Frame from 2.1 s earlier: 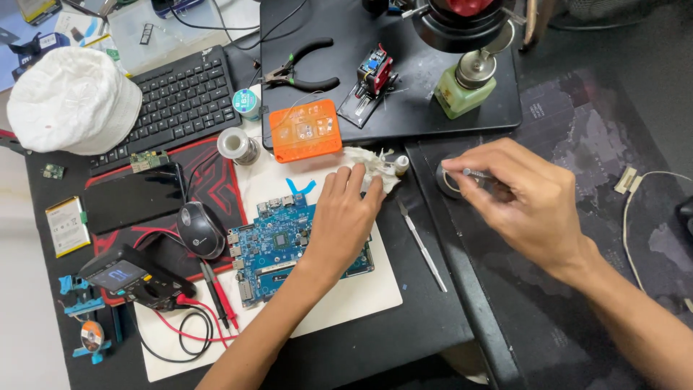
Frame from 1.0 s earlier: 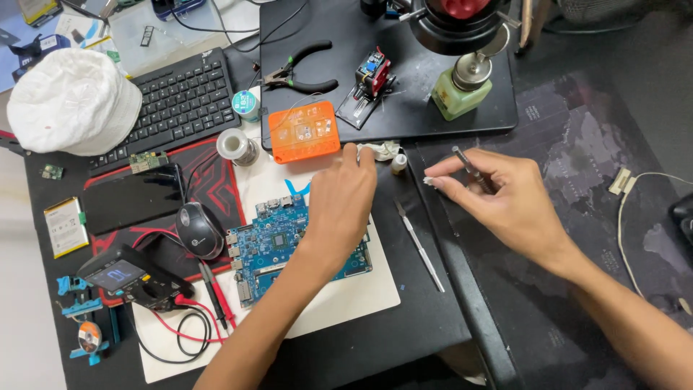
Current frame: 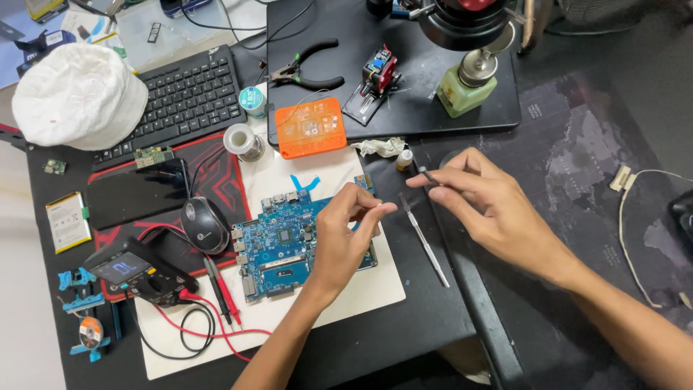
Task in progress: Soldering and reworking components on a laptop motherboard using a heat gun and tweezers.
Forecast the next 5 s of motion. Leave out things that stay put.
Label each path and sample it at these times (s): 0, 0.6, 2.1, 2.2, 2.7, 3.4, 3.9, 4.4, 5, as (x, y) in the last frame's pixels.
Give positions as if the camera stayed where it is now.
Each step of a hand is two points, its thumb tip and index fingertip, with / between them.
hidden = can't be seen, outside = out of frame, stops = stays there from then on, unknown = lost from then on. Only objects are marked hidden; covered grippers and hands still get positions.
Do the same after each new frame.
metal tweezers: (439, 182) (457, 164) (446, 241) (446, 241) (495, 186) (569, 60) (568, 59) (571, 55) (425, 225)
small wad of tissue: (382, 205) (370, 197) hidden hidden (408, 176) (492, 58) (489, 60) (488, 60) (370, 238)
left hand: (390, 207)/(375, 210) (366, 212)/(372, 201) (367, 222)/(372, 204) (368, 222)/(373, 204) (384, 237)/(368, 178) (370, 224)/(381, 205) (369, 226)/(382, 210) (341, 213)/(354, 200) (320, 223)/(311, 203)
right hand: (437, 197)/(418, 180) (464, 166)/(457, 152) (424, 248)/(428, 231) (423, 248)/(428, 230) (467, 193)/(484, 176) (540, 62)/(556, 59) (539, 61)/(557, 59) (545, 60)/(564, 54) (417, 233)/(413, 223)

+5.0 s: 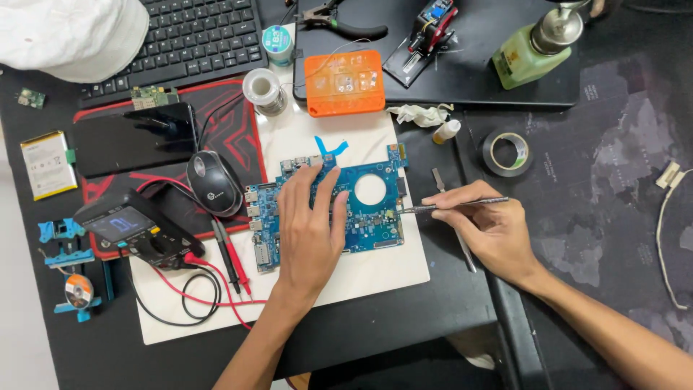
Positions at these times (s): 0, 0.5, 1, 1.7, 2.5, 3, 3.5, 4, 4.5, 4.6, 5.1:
metal tweezers: (455, 206) (449, 216) (447, 198) (444, 211) (443, 218) (447, 213) (442, 205) (450, 208) (440, 220) (438, 219) (438, 201)
small wad of tissue: (391, 214) (388, 222) (388, 202) (384, 219) (385, 227) (389, 227) (382, 212) (391, 216) (381, 226) (381, 224) (382, 203)
right hand: (444, 213)/(442, 203) (439, 222)/(435, 217) (439, 210)/(437, 205) (436, 215)/(434, 208) (434, 223)/(432, 216) (439, 219)/(436, 210) (433, 208)/(430, 202) (444, 213)/(439, 208) (432, 227)/(425, 221) (431, 225)/(425, 222) (431, 207)/(424, 201)

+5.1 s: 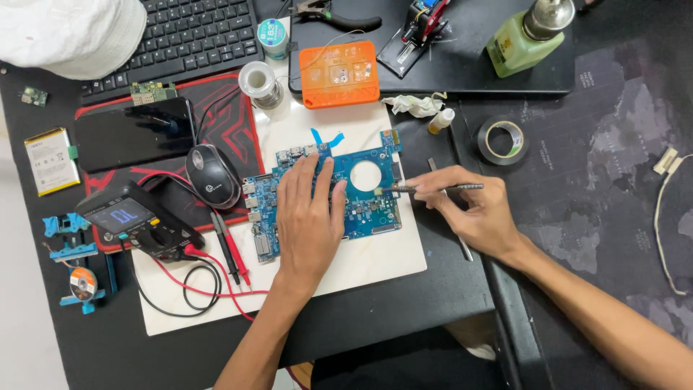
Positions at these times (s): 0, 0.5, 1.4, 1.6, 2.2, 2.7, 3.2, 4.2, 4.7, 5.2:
metal tweezers: (433, 188) (441, 186) (416, 245) (415, 255) (413, 251) (393, 259) (413, 258) (474, 162) (504, 184) (493, 208)
small wad of tissue: (378, 192) (384, 188) (387, 200) (382, 209) (381, 207) (361, 216) (380, 213) (411, 181) stops
red and black fan module: (417, 31) (417, 31) (417, 31) (417, 31) (417, 31) (417, 31) (417, 31) (417, 31) (425, 7) (439, 33)
left hand: (340, 185)/(327, 164) (341, 184)/(327, 163) (342, 184)/(328, 162) (343, 185)/(327, 162) (341, 184)/(327, 162) (338, 183)/(326, 161) (339, 183)/(327, 161) (360, 166)/(350, 140) (414, 33)/(398, 23) (410, 43)/(404, 37)
right hand: (427, 194)/(419, 189) (436, 190)/(430, 186) (424, 250)/(420, 250) (422, 260)/(420, 260) (422, 259)/(414, 258) (403, 266)/(399, 266) (419, 260)/(416, 259) (471, 193)/(465, 167) (487, 211)/(490, 181) (477, 209)/(489, 178)

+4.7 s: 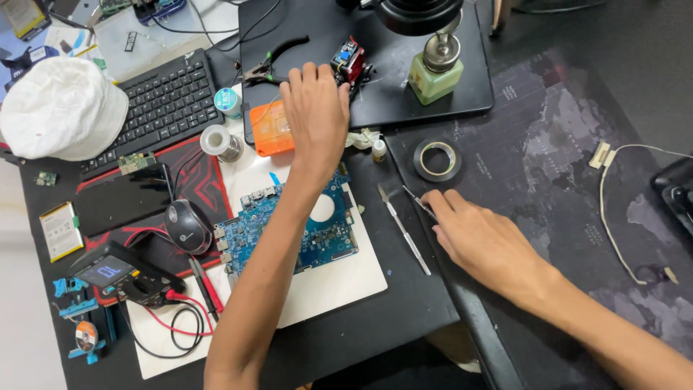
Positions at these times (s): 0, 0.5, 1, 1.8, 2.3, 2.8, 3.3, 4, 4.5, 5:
metal tweezers: (427, 208) (416, 233) stops
red and black fan module: (349, 65) (353, 87) (337, 222) (333, 246) (333, 244) (333, 244) (333, 243) (330, 239) stops
left hand: (348, 86)/(332, 80) (335, 98)/(328, 94) (320, 225)/(317, 213) (318, 254)/(316, 242) (317, 253)/(313, 246) (305, 246)/(305, 238) (306, 245)/(306, 235) (302, 229)/(294, 238) (301, 227)/(295, 234) (309, 231)/(303, 236)
right hand: (434, 231)/(432, 204) (420, 231)/(427, 202) (357, 242)/(341, 204) (347, 267)/(337, 226) (348, 267)/(336, 223) (351, 268)/(340, 223) (345, 273)/(338, 221) (345, 275)/(339, 223) (345, 270)/(339, 225) (343, 268)/(338, 225)

